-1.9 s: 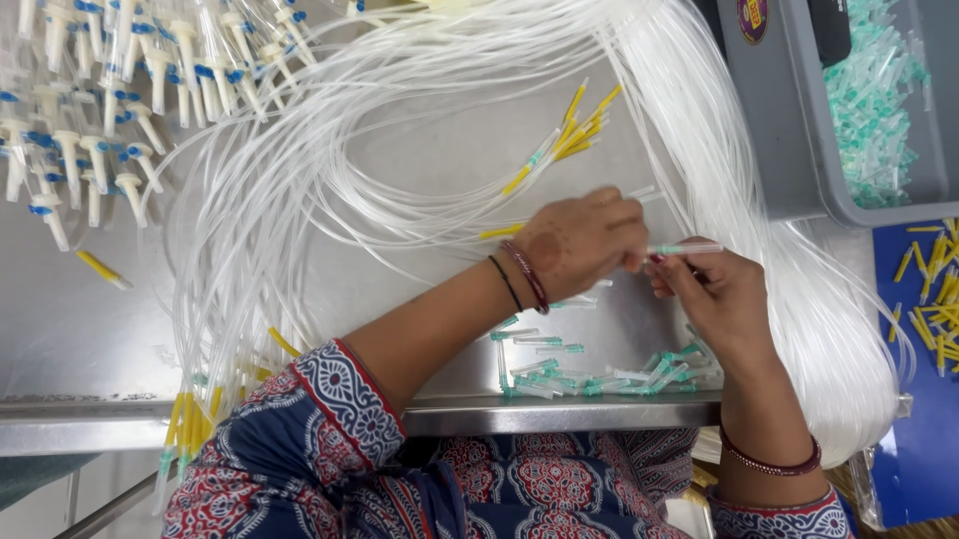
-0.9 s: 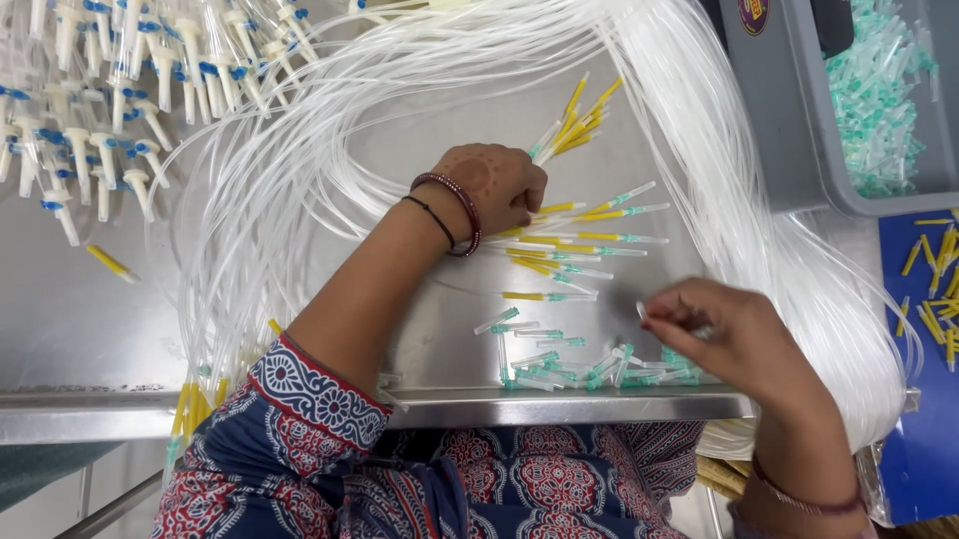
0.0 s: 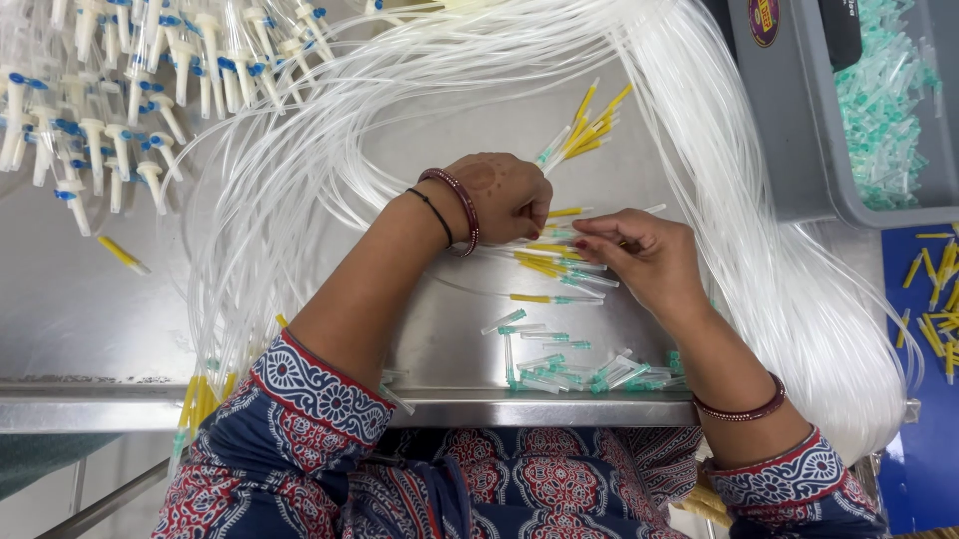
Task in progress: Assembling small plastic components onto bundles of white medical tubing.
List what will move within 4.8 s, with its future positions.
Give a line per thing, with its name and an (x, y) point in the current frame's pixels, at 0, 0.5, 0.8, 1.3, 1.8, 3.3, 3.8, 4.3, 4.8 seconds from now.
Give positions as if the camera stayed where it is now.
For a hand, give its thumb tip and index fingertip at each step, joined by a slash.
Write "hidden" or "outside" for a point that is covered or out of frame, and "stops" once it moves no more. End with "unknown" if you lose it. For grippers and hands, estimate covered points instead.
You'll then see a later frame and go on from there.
green-hub capped needle: (571, 232) (619, 244) (656, 237) hidden hidden hidden hidden hidden hidden
clear tube with yellow sleeve: (536, 232) (566, 243) (610, 236) hidden hidden hidden hidden hidden hidden
green-hub capped needle: hidden hidden (626, 368) (623, 351) (649, 264) hidden hidden hidden hidden
clear tube with yellow sleeve: hidden hidden (572, 213) (575, 225) (573, 229) (606, 256) hidden hidden hidden
green-hub capped needle: hidden hidden hidden hidden hidden (595, 361) (635, 241) (634, 244) (652, 249)
clear tube with yellow sleeve: hidden hidden hidden hidden hidden (594, 232) (600, 236) (603, 239) (606, 250)
left hand: (529, 234)/(524, 228) (544, 245)/(538, 238) (561, 221)/(555, 220) (569, 224)/(560, 218) (573, 230)/(571, 223) (584, 230)/(580, 224) (612, 241)/(604, 233) (613, 245)/(605, 237) (582, 171)/(589, 147)
right hand: (589, 241)/(582, 230) (621, 269)/(614, 250) (645, 400)/(625, 382) (639, 394)/(627, 370) (657, 293)/(650, 278) (608, 375)/(601, 358) (649, 263)/(648, 236) (650, 256)/(648, 235) (717, 317)/(714, 297)

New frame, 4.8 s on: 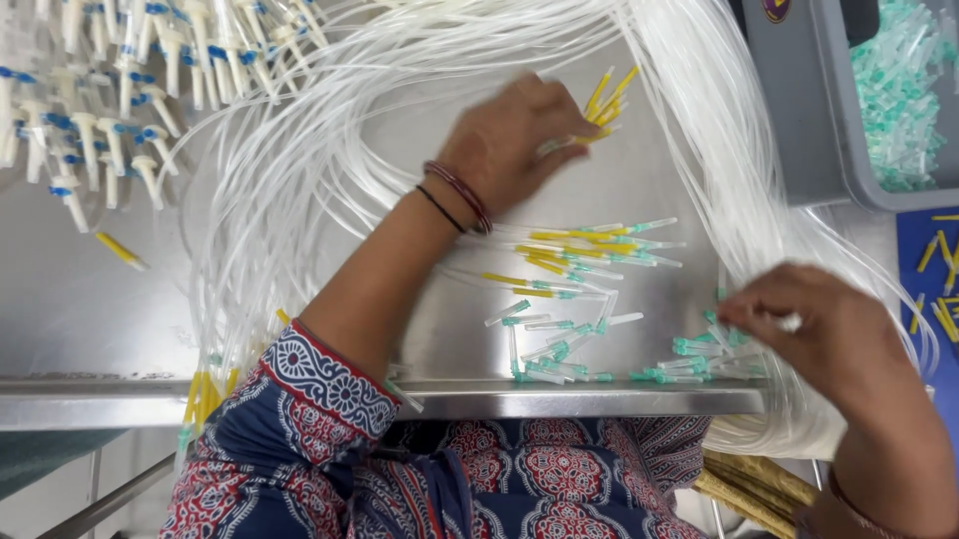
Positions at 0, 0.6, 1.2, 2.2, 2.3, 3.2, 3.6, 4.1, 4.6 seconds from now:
clear tube with yellow sleeve and needle: (551, 147) (546, 157) (569, 178) hidden hidden hidden hidden hidden hidden
green-hub capped needle: hidden (675, 344) (704, 291) (678, 278) (678, 277) (690, 273) (682, 271) (695, 263) (687, 270)
left hand: (585, 166)/(593, 142) (565, 160)/(554, 144) (601, 203)/(594, 195) (723, 290)/(694, 280) (721, 293)/(694, 281) (666, 230)/(657, 220) (784, 206)/(774, 194) (745, 149)/(734, 137) (617, 149)/(602, 128)
right hand: (726, 312)/(723, 291) (687, 359)/(689, 334) (696, 303)/(699, 280) (670, 286)/(676, 266) (669, 288)/(675, 265) (688, 279)/(687, 260) (679, 279)/(678, 260) (693, 274)/(697, 253) (679, 280)/(684, 259)

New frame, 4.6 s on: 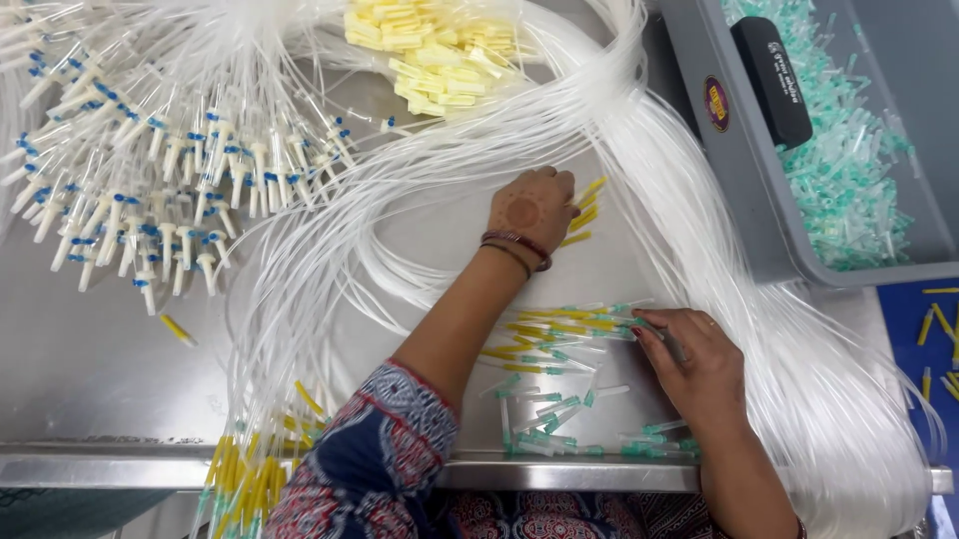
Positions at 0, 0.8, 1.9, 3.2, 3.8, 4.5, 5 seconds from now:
green-hub capped needle: (644, 322) (600, 288) hidden hidden hidden hidden hidden
clear tube with yellow sleeve: (572, 210) (567, 287) (590, 327) hidden hidden hidden hidden
green-hub capped needle: hidden (600, 395) (599, 396) (614, 305) (623, 321) hidden hidden
clear tube with yellow sleeve: hidden hidden (560, 291) (580, 305) (591, 318) hidden hidden
green-hub capped needle: hidden hidden hidden hidden hidden (687, 363) (650, 308)
clear tube with yellow sleeve: hidden hidden hidden hidden hidden (608, 244) (605, 301)
left hand: (580, 220)/(566, 203) (576, 288)/(565, 280) (541, 241)/(547, 218) (586, 309)/(580, 303) (597, 324)/(597, 312) (620, 249)/(614, 236) (611, 306)/(610, 291)
right hand: (639, 331)/(641, 313) (604, 293)/(597, 266) (621, 388)/(611, 370) (638, 318)/(631, 298) (676, 338)/(668, 320) (675, 362)/(680, 352) (646, 314)/(651, 295)

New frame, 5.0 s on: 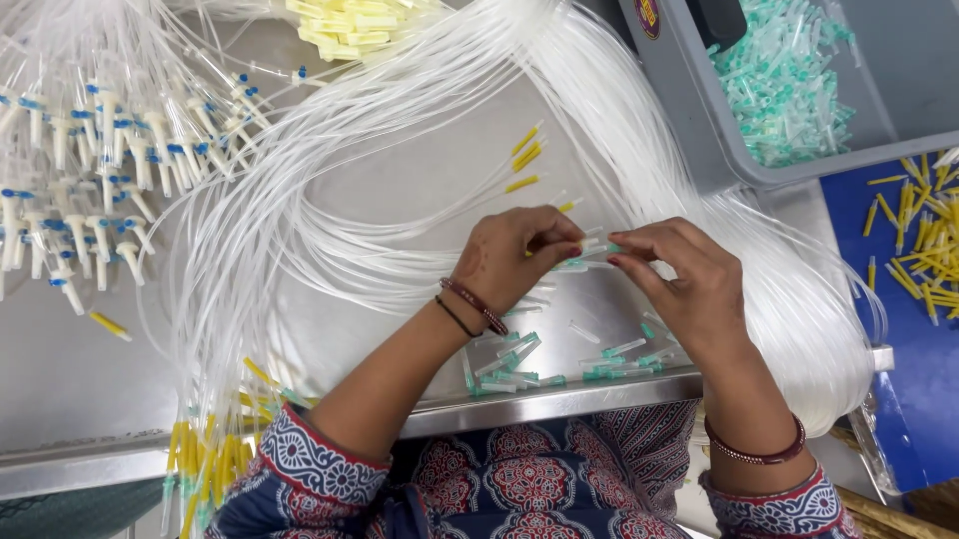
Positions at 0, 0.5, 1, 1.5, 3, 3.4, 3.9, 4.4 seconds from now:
green-hub capped needle: (617, 249) (598, 263) (616, 272) hidden hidden hidden hidden hidden
clear tube with yellow sleeve: (569, 246) (568, 263) (577, 268) (571, 257) hidden hidden hidden hidden
green-hub capped needle: hidden hidden hidden (662, 317) (636, 243) (622, 245) (619, 260) hidden
clear tube with yellow sleeve: (563, 208) (563, 208) (563, 208) (568, 202) (595, 242) (586, 251) (583, 266) hidden
green-hub capped needle: hidden hidden hidden hidden hidden hidden (657, 322) (621, 238)
bunch of yellow-tipped clear tubes: (526, 151) (526, 151) (526, 151) (526, 151) (526, 151) (526, 151) (532, 152) (546, 167)
left hand: (576, 251)/(573, 234) (578, 268)/(580, 257) (582, 276)/(583, 263) (581, 207)/(572, 196) (606, 249)/(613, 210) (599, 253)/(605, 225) (529, 178)/(510, 153) (525, 184)/(516, 169)
right hand: (614, 256)/(617, 234) (604, 273)/(617, 263) (650, 289)/(654, 269) (661, 322)/(663, 313) (661, 247)/(661, 236) (672, 292)/(677, 273) (660, 331)/(657, 309) (630, 234)/(633, 228)

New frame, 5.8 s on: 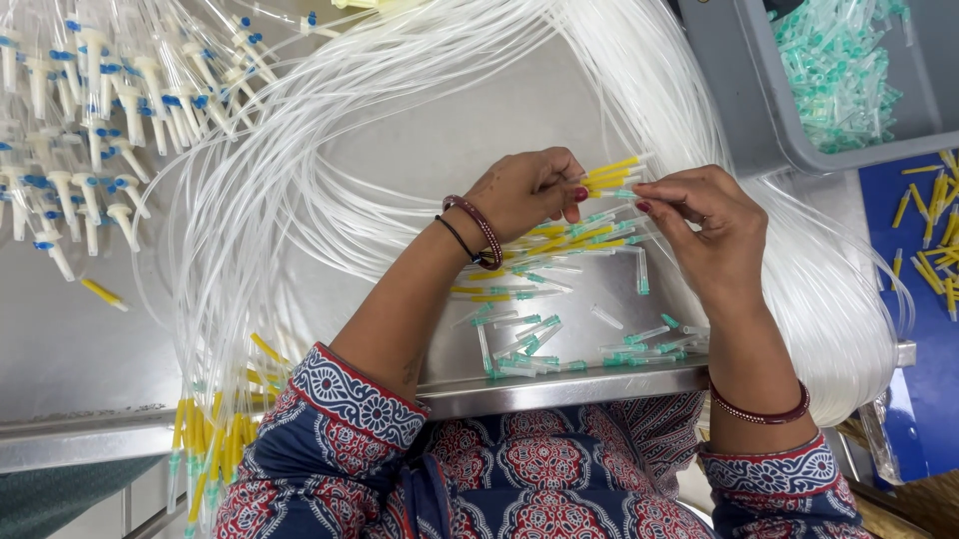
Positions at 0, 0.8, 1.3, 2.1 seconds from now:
green-hub capped needle: (629, 193) (636, 219) hidden hidden
bunch of yellow-tipped clear tubes: (607, 175) (620, 186) (638, 204) (636, 211)
green-hub capped needle: hidden hidden (699, 252) (661, 220)
left hand: (582, 191)/(578, 193) (608, 208)/(597, 193) (625, 217)/(618, 209) (618, 223)/(617, 218)
right hand: (648, 203)/(642, 184) (658, 240)/(670, 213) (700, 250)/(697, 225) (685, 222)/(682, 211)

